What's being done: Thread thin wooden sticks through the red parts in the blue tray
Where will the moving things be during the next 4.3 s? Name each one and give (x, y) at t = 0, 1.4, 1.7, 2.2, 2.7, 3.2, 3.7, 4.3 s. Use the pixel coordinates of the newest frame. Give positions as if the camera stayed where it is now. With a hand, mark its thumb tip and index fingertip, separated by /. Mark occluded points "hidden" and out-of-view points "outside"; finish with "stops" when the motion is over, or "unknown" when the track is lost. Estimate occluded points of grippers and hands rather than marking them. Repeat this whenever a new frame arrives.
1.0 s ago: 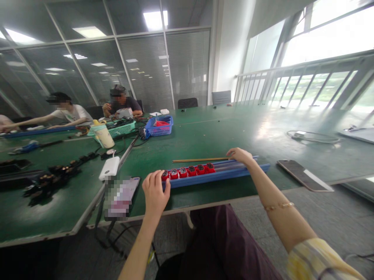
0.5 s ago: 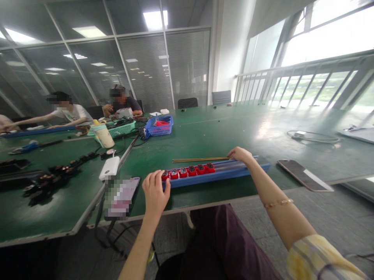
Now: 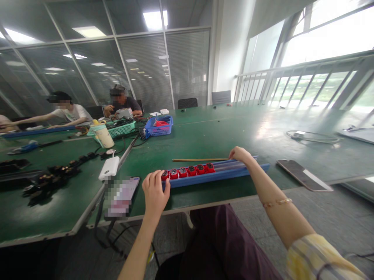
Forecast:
bunch of thin wooden sticks: (202, 159) (201, 156) (200, 156) (203, 151) (198, 158) (197, 158) (197, 159) (198, 156)
left hand: (167, 180)/(164, 172) (167, 181)/(165, 172) (167, 180)/(164, 172) (164, 182)/(162, 172) (159, 182)/(153, 169) (162, 181)/(162, 173) (163, 181)/(165, 173) (164, 182)/(168, 173)
right hand: (232, 159)/(230, 159) (229, 155)/(227, 156) (227, 154)/(226, 157) (234, 148)/(227, 147) (238, 161)/(232, 161) stops

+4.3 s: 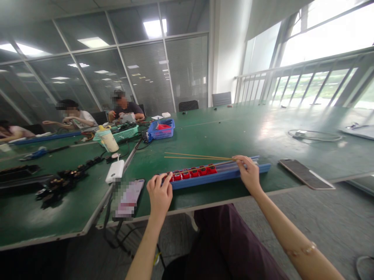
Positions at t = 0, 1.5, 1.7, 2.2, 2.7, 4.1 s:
bunch of thin wooden sticks: (200, 157) (200, 165) stops

